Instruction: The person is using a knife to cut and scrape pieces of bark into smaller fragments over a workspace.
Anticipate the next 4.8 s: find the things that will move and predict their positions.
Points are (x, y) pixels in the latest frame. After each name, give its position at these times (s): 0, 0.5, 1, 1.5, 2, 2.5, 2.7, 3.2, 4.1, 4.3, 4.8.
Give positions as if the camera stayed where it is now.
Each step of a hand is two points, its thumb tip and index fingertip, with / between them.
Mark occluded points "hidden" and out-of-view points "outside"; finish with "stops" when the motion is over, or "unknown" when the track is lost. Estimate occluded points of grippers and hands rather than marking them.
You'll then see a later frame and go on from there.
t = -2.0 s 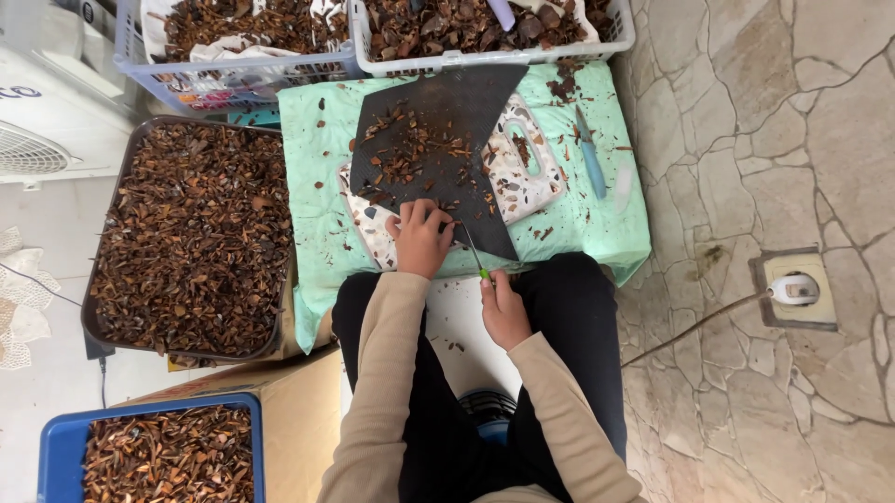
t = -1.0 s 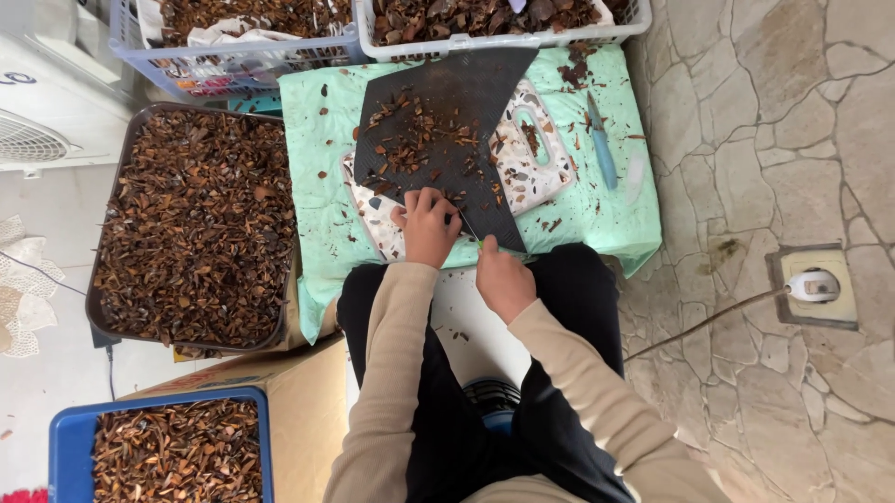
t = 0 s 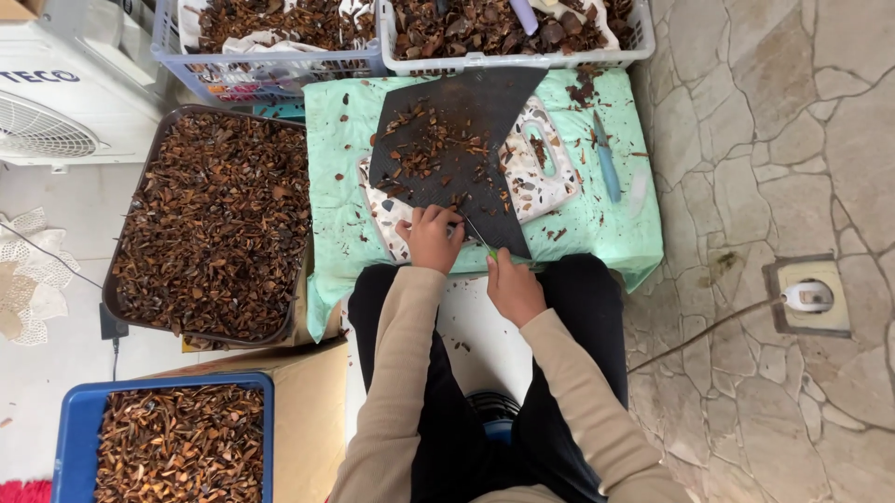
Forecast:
dark piece of bark: (452, 228) (452, 226) (450, 225) (452, 230) (455, 234) (447, 231) (447, 223) (432, 215) (452, 217) stops
left hand: (459, 225)/(457, 223) (459, 225)/(457, 224) (457, 226)/(456, 223) (458, 226)/(459, 223) (458, 230)/(458, 227) (458, 225)/(457, 225) (459, 222)/(455, 221) (443, 213)/(435, 207) (455, 216)/(455, 213) stops
right hand: (491, 259)/(497, 267) (486, 259)/(500, 251) (486, 253)/(494, 259) (487, 259)/(491, 266) (482, 250)/(498, 259) (488, 247)/(491, 258) (496, 241)/(493, 241) (493, 246)/(489, 259) (487, 249)/(490, 251) (482, 250)/(491, 253) (493, 248)/(491, 267)

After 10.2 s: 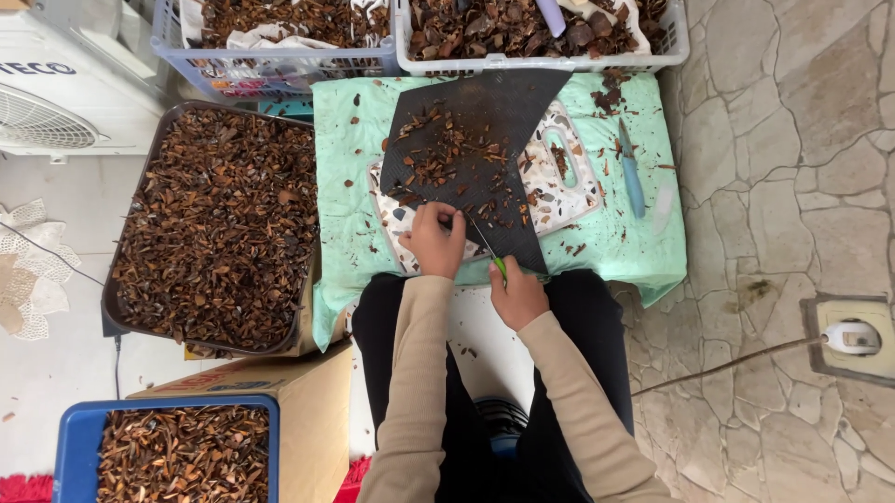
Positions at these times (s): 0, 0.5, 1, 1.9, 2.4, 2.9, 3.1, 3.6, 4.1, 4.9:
dark piece of bark: (446, 222) (460, 224) (462, 224) (459, 225) (463, 231) stops

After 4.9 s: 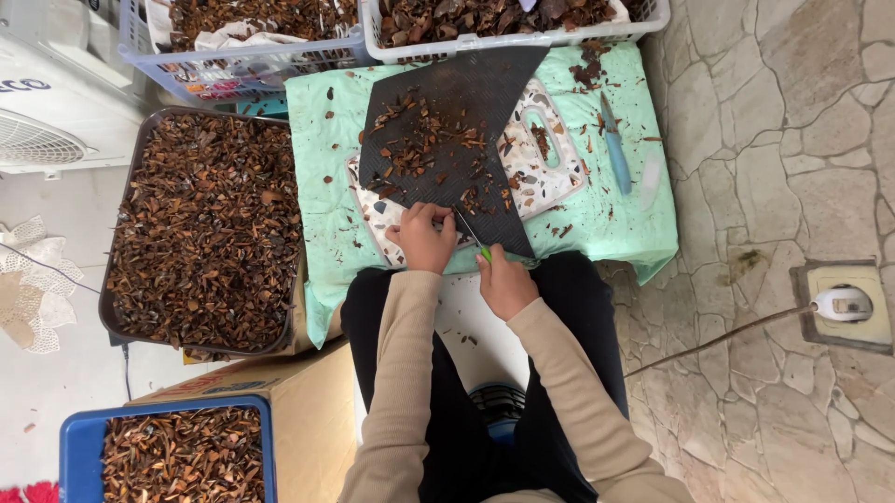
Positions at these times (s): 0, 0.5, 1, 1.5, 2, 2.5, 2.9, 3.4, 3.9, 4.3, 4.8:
green-handled knife: (481, 247) (478, 252) (476, 247) (484, 247) (499, 238) (503, 237) (491, 243) (490, 243) (483, 247) (478, 246) (472, 246)
dark piece of bark: (439, 224) (439, 223) (443, 223) (440, 219) (448, 219) (457, 210) (416, 204) (449, 220) stops
left hand: (446, 217)/(448, 216) (445, 217)/(448, 217) (445, 218)/(448, 218) (445, 216)/(446, 215) (454, 215)/(458, 213) (463, 201)/(461, 200) (430, 192)/(424, 193) (458, 221)/(451, 217) (451, 220)/(448, 220) stops
right hand: (482, 255)/(486, 265) (480, 259)/(487, 266) (477, 255)/(486, 262) (489, 256)/(492, 274) (499, 247)/(504, 265) (498, 247)/(502, 268) (489, 252)/(494, 268) (489, 253)/(490, 264) (488, 256)/(487, 269) (480, 256)/(493, 256) (472, 260)/(487, 260)

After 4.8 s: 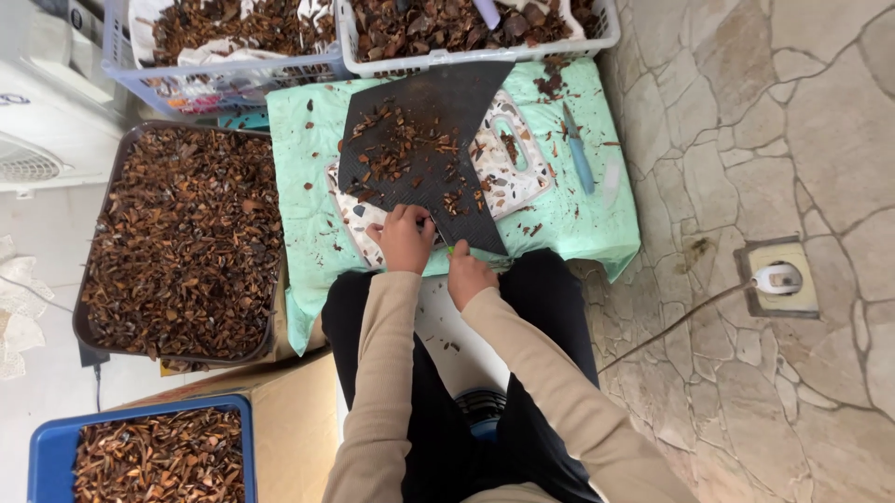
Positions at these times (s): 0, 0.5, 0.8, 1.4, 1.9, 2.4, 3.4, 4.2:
green-handled knife: (447, 246) (460, 246) (457, 245) (459, 239) (457, 241) (457, 244) (452, 242) (469, 270)
right hand: (448, 259)/(462, 259) (460, 257)/(468, 268) (462, 252)/(467, 249) (459, 246)/(473, 258) (453, 247)/(468, 261) (460, 247)/(465, 263) (451, 252)/(469, 255) (469, 279)/(477, 293)

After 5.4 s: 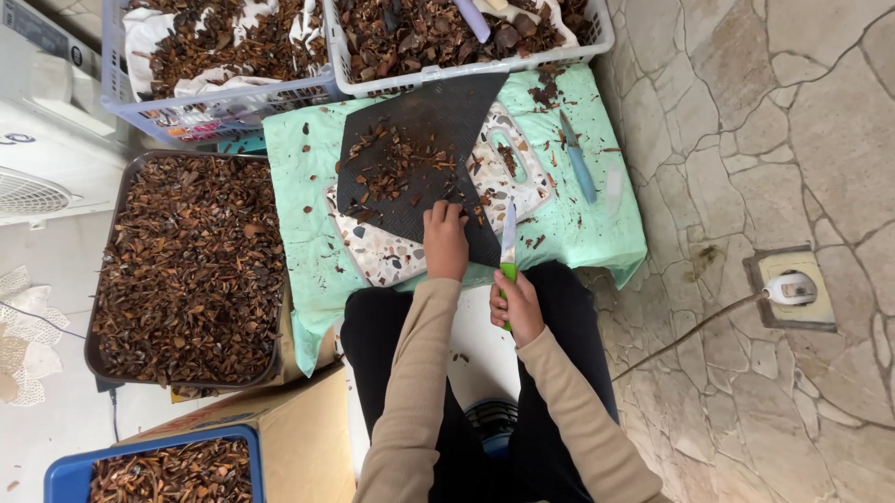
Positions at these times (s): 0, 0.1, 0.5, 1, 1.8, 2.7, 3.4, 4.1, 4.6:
green-handled knife: (508, 260) (507, 261) (507, 264) (510, 265) (516, 272) (521, 261) (522, 268) (526, 267) (494, 267)
small handful of cut bark chips: (454, 210) (455, 211) (450, 211) (429, 232) outside hidden hidden hidden hidden
pinch of cut bark chips: hidden hidden hidden hidden (439, 250) (443, 227) (373, 257) hidden hidden
left hand: (464, 220)/(459, 215) (463, 219)/(459, 221) (455, 217)/(453, 212) (440, 226)/(413, 214) outside (457, 238)/(445, 227) (384, 256)/(386, 256) (366, 356)/(366, 361) (457, 229)/(450, 212)
right hand: (494, 273)/(491, 279) (493, 273)/(490, 280) (495, 274)/(492, 281) (495, 277)/(493, 282) (503, 281)/(510, 294) (507, 270)/(506, 279) (508, 275)/(508, 284) (511, 276)/(515, 287) (497, 274)/(493, 288)

